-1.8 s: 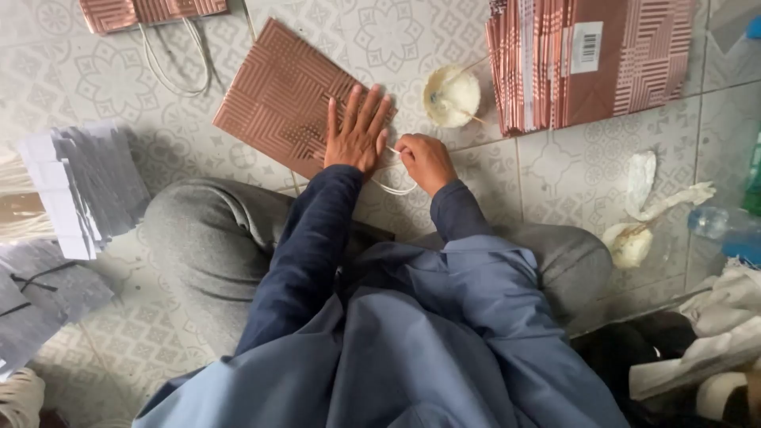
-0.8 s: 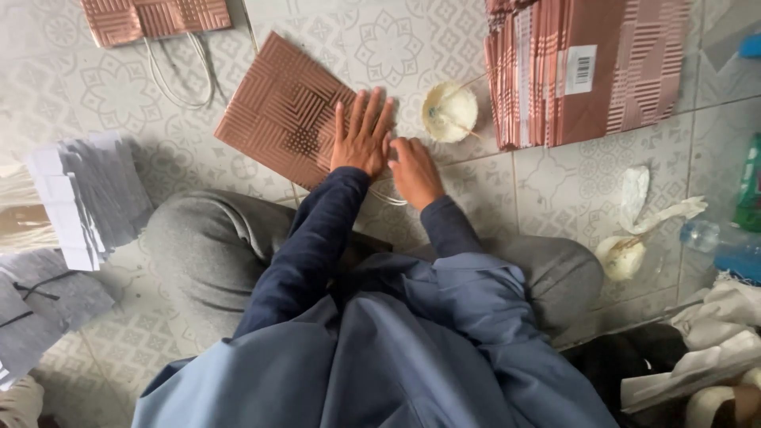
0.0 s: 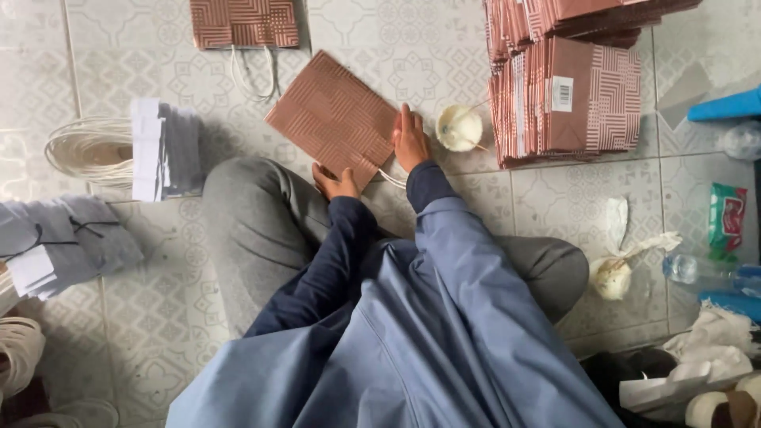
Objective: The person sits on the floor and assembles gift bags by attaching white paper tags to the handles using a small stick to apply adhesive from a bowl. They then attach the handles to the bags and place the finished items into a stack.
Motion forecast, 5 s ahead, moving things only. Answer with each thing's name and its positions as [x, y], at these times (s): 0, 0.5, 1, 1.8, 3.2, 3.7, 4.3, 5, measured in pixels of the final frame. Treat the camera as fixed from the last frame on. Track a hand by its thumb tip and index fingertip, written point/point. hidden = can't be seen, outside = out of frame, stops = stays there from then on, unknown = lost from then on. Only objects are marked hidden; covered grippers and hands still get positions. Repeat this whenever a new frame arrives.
copper patterned gift bag with white handles: [337, 120] [356, 117] outside outside outside stops
copper patterned gift bag with barcode: hidden outside outside outside [660, 83] [499, 63] [376, 126] [361, 132]
left hand: [350, 169]/[313, 160] [362, 180]/[341, 160] [216, 32]/outside [264, 29]/outside [564, 126]/[581, 82] [409, 103]/[403, 70] [328, 137]/[320, 135] [308, 138]/[303, 117]
right hand: [396, 131]/[403, 104] [418, 142]/[422, 133] [311, 16]/outside [330, 77]/[331, 59] [713, 136]/[740, 135] [545, 129]/[574, 111] [411, 183]/[422, 161] [363, 156]/[363, 140]

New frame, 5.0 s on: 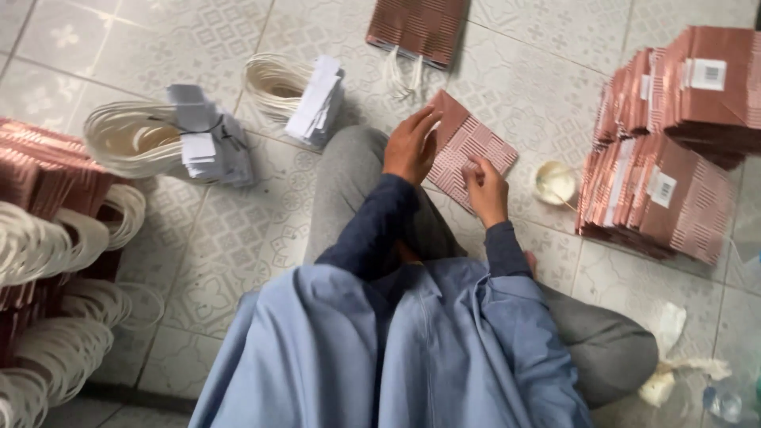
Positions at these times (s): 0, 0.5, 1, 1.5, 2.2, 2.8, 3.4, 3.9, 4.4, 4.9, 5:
white cord handle with paper tag: hidden hidden [316, 87] [317, 86] [383, 86] [475, 180] [483, 171] stops
white cord handle with paper tag: hidden hidden hidden hidden hidden [464, 202] [478, 195] [477, 196] [478, 195] stops
small glue stick: [561, 199] [561, 199] [561, 199] [561, 199] [561, 199] [561, 199] [563, 179] [559, 180] [570, 183] [561, 181] [570, 187]
left hand: [435, 133]/[443, 113] [320, 124]/[291, 109] [314, 117]/[291, 103] [314, 121]/[295, 103] [375, 118]/[353, 92] [466, 185]/[457, 181] [472, 170]/[468, 174] [474, 172]/[470, 171] stops
right hand: [467, 168]/[471, 156] [334, 85]/[339, 67] [330, 70]/[339, 55] [340, 79]/[338, 56] [413, 78]/[418, 65] [501, 189]/[506, 185] [567, 185]/[570, 177] [566, 184]/[567, 179] [582, 186]/[578, 184] [566, 189]/[568, 181] [578, 195]/[579, 186]

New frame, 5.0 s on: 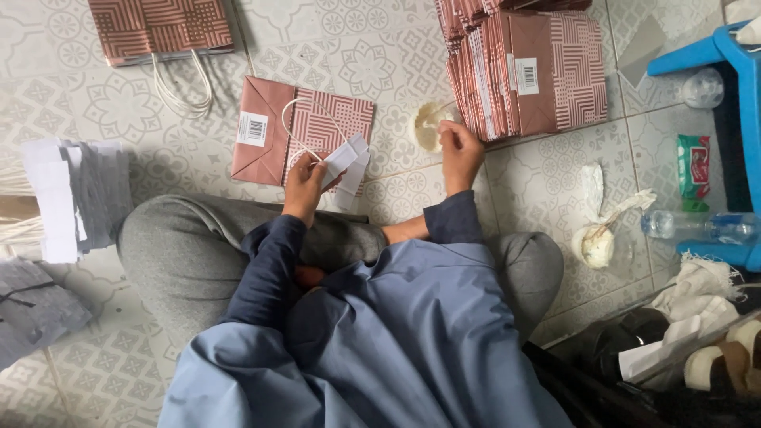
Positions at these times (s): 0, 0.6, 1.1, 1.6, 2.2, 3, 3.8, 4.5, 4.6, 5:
small glue stick: [434, 127] [407, 149] [353, 180] [384, 154] [374, 156] [353, 164] [354, 163] [336, 184] [338, 179] [337, 186]
left hand: [327, 161]/[328, 163] [330, 159]/[339, 148] [332, 156]/[343, 149] [331, 153]/[343, 153] [330, 153]/[342, 150] [316, 147]/[329, 143] stops
right hand: [446, 131]/[443, 121] [424, 164]/[422, 157] [366, 190]/[357, 191] [403, 164]/[395, 157] [389, 173]/[381, 168] [366, 185]/[365, 176] [375, 181]/[372, 177] [357, 195]/[353, 190] [362, 189]/[358, 186] [363, 198]/[359, 195]

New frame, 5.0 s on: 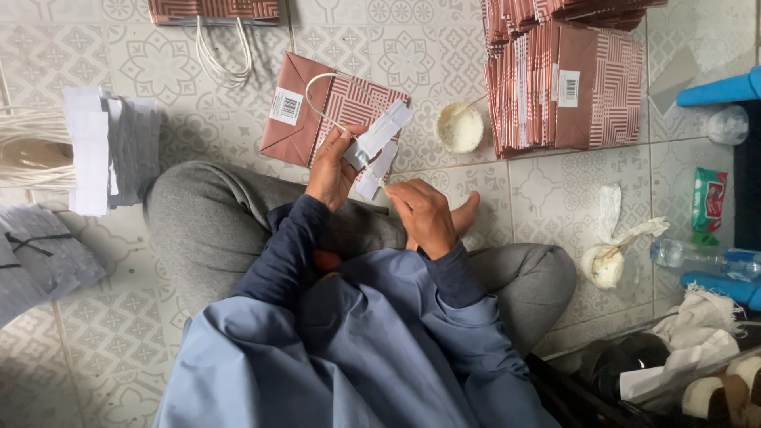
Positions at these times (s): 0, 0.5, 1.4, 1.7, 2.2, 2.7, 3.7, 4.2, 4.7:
white cord handle with paper tag: [377, 131] [385, 153] [379, 164] stops
white cord handle with paper tag: [373, 172] [393, 180] [406, 188] stops
small glue stick: [373, 174] [493, 138] [479, 124] [478, 123] [501, 114] [463, 149] [409, 155] [400, 164] [403, 157]
left hand: [347, 134]/[362, 131] [382, 167]/[388, 161] [450, 162]/[445, 103] [450, 160]/[444, 104] [454, 163]/[452, 96] [337, 178]/[323, 151] [359, 173]/[364, 147] stops
right hand: [396, 189]/[393, 185] [516, 155]/[514, 152] [483, 130]/[486, 125] [483, 130]/[484, 125] [518, 126]/[518, 120] [469, 155]/[473, 142] [422, 166]/[420, 161] [417, 173]/[414, 169] [412, 169]/[411, 174]

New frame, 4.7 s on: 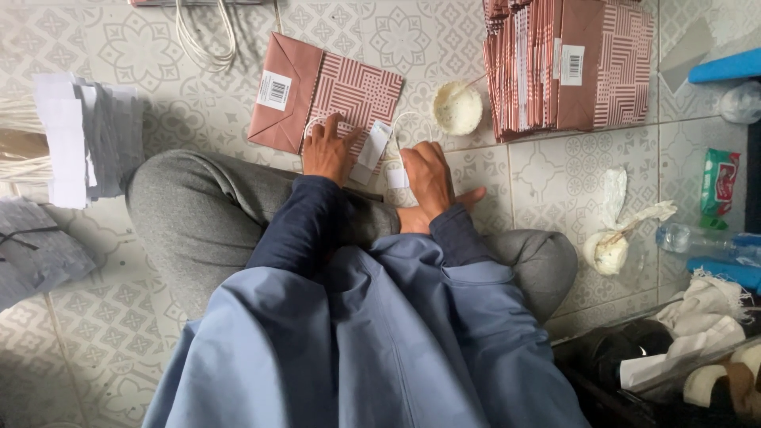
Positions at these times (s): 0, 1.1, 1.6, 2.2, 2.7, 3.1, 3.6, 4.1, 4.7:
small glue stick: [396, 141] [387, 161] [381, 180] [378, 180] [389, 174] [385, 173] [389, 164] [397, 141] [397, 146]
right hand: [406, 155]/[405, 159] [406, 174]/[401, 167] [404, 183]/[397, 181] [403, 187]/[398, 190] [414, 177]/[413, 182] [408, 183]/[405, 185] [407, 176]/[408, 181] [416, 157]/[415, 166] [414, 161]/[414, 167]

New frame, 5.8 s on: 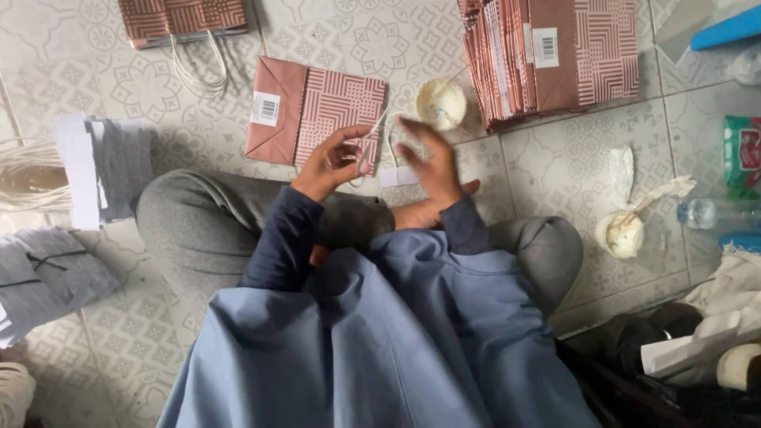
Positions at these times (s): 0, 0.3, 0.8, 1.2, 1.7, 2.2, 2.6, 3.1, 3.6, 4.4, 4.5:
copper patterned gift bag with barcode: [316, 117] [316, 117] [315, 117] [294, 106] [289, 108] stops
white cord handle with paper tag: [369, 137] [420, 124] [382, 140] [394, 124] [358, 164] [345, 141] [342, 145] stops
left hand: [373, 172]/[365, 129] [385, 178]/[372, 139] [360, 162]/[349, 109] [346, 162]/[329, 107] [335, 140]/[327, 137] [324, 144]/[325, 127] [330, 147]/[327, 130] stops
right hand: [397, 144]/[398, 121] [414, 131]/[411, 130] [397, 145]/[396, 142] [419, 133]/[414, 124] [385, 159]/[386, 154] [377, 134]/[376, 131] [367, 135]/[359, 131] [370, 137]/[361, 136] [365, 142]/[360, 142] [371, 139]/[360, 141] [372, 139]/[360, 141]

